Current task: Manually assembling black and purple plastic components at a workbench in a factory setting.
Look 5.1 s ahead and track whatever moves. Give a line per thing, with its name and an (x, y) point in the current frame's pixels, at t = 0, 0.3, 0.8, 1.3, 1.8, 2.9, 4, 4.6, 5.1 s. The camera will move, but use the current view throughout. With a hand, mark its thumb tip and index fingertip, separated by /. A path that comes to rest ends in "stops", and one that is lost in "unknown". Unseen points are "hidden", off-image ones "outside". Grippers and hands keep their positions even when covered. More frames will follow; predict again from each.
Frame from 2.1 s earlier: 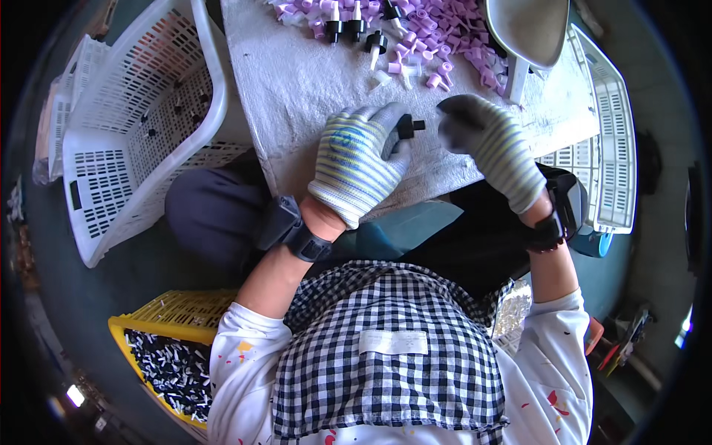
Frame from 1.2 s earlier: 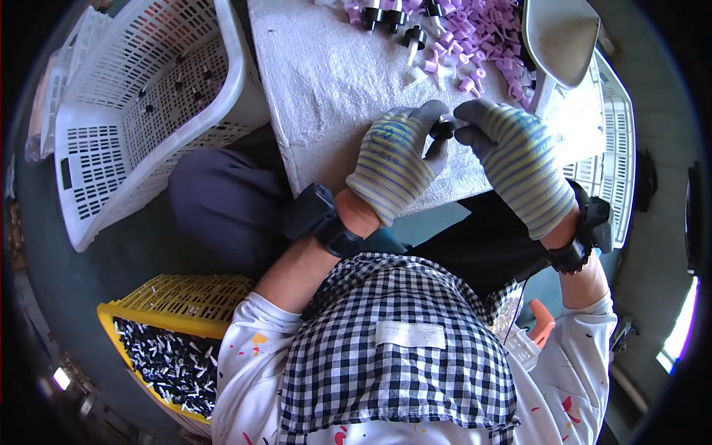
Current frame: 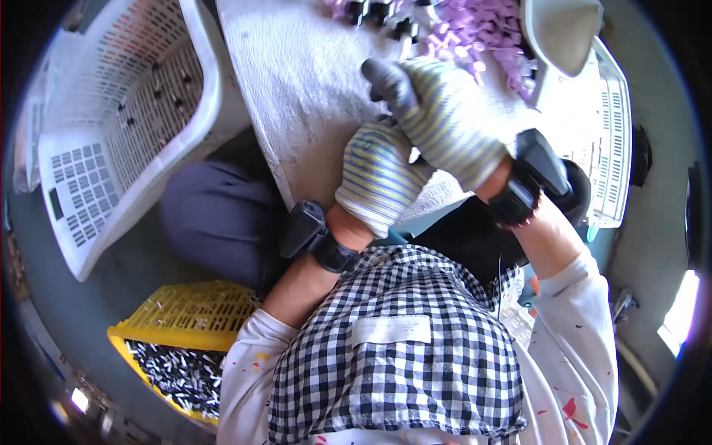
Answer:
black pump body: (366, 110) (346, 105) hidden hidden hidden hidden hidden hidden hidden
black pump body with white stem: (406, 31) (406, 31) (406, 31) (408, 32) (426, 105) (422, 131) (431, 130) (418, 128) (349, 121)
purple pump nozzle: hidden hidden hidden hidden (455, 98) (441, 125) (452, 132) (429, 112) (347, 87)
left hand: (438, 156)/(421, 143) (364, 106)/(362, 84) (170, 54)/(154, 42) (406, 40)/(387, 34) (431, 118)/(430, 88) (433, 138)/(427, 115) (442, 142)/(439, 125) (433, 132)/(427, 105) (359, 120)/(349, 91)
right hand: (366, 75)/(387, 95) (477, 50)/(472, 39) (457, 83)/(459, 71) (462, 82)/(464, 68) (459, 107)/(448, 79) (445, 126)/(440, 104) (451, 62)/(427, 48) (496, 131)/(481, 117) (382, 70)/(388, 62)

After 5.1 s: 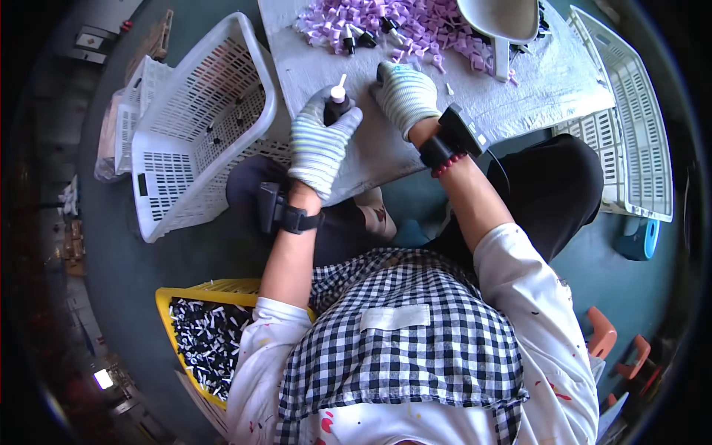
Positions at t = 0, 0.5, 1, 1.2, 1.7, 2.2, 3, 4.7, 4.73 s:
black pump body with white stem: (336, 108) (235, 100) hidden hidden hidden hidden hidden hidden hidden
black pump body with white stem: (348, 43) (348, 43) (355, 49) (360, 61) (412, 87) (411, 91) hidden (226, 122) (226, 122)
purple pump nozzle: (338, 91) (244, 98) hidden hidden hidden hidden hidden hidden hidden
left hand: (350, 112)/(341, 94) (239, 102)/(234, 90) (345, 63)/(358, 43) (359, 78)/(365, 57) (419, 106)/(416, 80) (426, 100)/(420, 81) (432, 106)/(426, 96) (233, 119)/(223, 116) (234, 120)/(222, 116)
right hand: (376, 84)/(382, 79) (386, 95)/(398, 84) (397, 97)/(399, 88) (408, 92)/(406, 84) (429, 91)/(423, 78) (431, 94)/(415, 78) (375, 56)/(404, 84) (420, 85)/(414, 70) (418, 81)/(413, 66)

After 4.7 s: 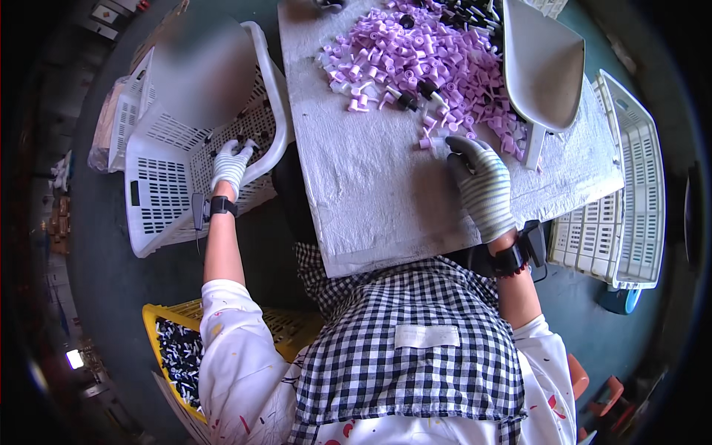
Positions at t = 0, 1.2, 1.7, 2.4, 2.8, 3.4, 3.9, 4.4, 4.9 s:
black pump body with white stem: (406, 100) (405, 101) (356, 153) (417, 191) (430, 188) (428, 190) (408, 184) (386, 178) (364, 172)
translucent pump nozzle: (441, 145) (441, 145) (441, 145) (445, 166) (448, 179) hidden hidden hidden (383, 153)
left hand: (241, 147)/(228, 139) (398, 108)/(405, 86) (365, 158)/(356, 140) (428, 200)/(420, 174) (439, 197)/(431, 180) (441, 200)/(434, 173) (443, 202)/(437, 189) (442, 211)/(440, 193) (380, 178)/(368, 154)
right hand: (449, 158)/(447, 139) (461, 177)/(462, 170) (459, 185)/(455, 175) (456, 187)/(451, 168) (451, 187)/(445, 169) (442, 197)/(436, 179) (384, 137)/(400, 160) (385, 145)/(409, 169) (471, 143)/(469, 127)

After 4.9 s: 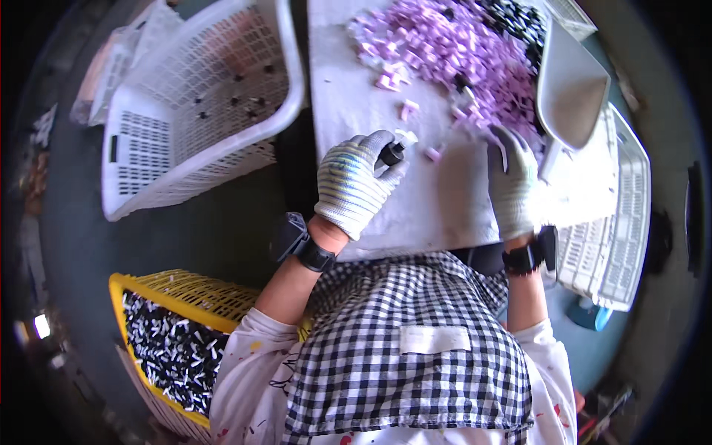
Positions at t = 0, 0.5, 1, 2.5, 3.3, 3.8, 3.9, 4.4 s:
black pump body with white stem: (461, 82) (461, 82) hidden (456, 191) (464, 195) (459, 197) (443, 189) (354, 149)
purple pump nozzle: (433, 154) (431, 155) hidden (471, 180) hidden hidden hidden hidden
left hand: (401, 163)/(393, 136) (328, 100)/(319, 80) (460, 103)/(468, 89) (447, 199)/(464, 173) (460, 199)/(469, 181) (469, 210)/(464, 190) (469, 209)/(464, 193) (461, 216)/(457, 200)
right hand: (496, 146)/(496, 130) (428, 158)/(437, 150) (454, 184)/(458, 177) (482, 181)/(473, 168) (512, 209)/(513, 198) (451, 141)/(447, 145) (424, 151)/(431, 158) (416, 149)/(430, 172)

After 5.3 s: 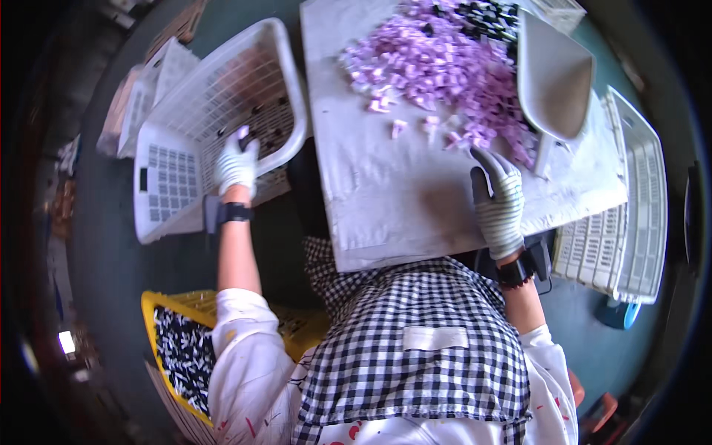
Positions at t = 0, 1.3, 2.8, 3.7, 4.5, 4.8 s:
gray scoop: (554, 82) (612, 125) stops
left hand: (260, 140)/(247, 131) (420, 164)/(413, 115) (464, 77)/(462, 51) (433, 146)/(441, 133) (414, 174)/(415, 148) (455, 161)/(444, 136)
right hand: (486, 170)/(484, 149) (593, 147)/(603, 134) (496, 118)/(507, 95) (571, 155)/(578, 144) (504, 171)/(501, 150) (492, 162)/(491, 142)

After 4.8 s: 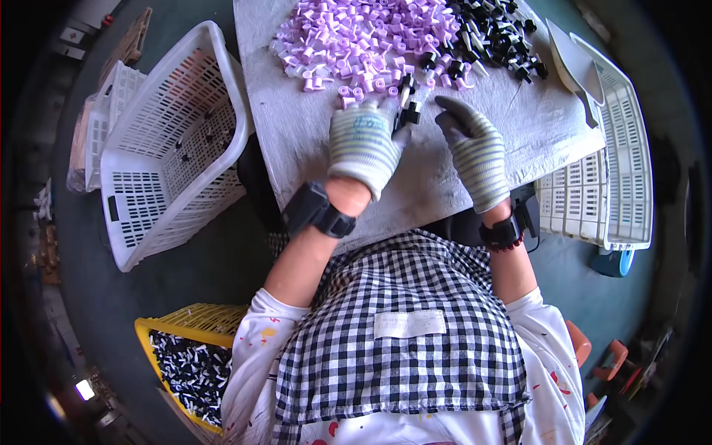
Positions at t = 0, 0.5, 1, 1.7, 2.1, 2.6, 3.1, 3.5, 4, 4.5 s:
black pump body with white stem: (397, 125) (328, 140) (365, 165) (374, 174) (384, 162) (374, 158) (364, 154) (195, 151) hidden hidden
purple pump nozzle: (380, 142) (378, 141) (394, 142) (401, 148) (406, 152) (391, 146) (376, 139) (195, 135) hidden hidden
left hand: (404, 129)/(388, 103) (345, 145)/(335, 123) (380, 170)/(365, 144) (384, 172)/(375, 157) (398, 168)/(384, 152) (379, 241)/(390, 215) (387, 158)/(372, 138) (209, 143)/(202, 150) (179, 306)/(162, 313) (255, 409)/(253, 413)
right hand: (446, 123)/(441, 101) (393, 146)/(390, 134) (391, 144)/(391, 132) (390, 170)/(374, 159) (339, 105)/(349, 94) (307, 141)/(350, 154) (414, 68)/(388, 79) (357, 133)/(341, 117) (315, 121)/(296, 97) (258, 378)/(230, 348)

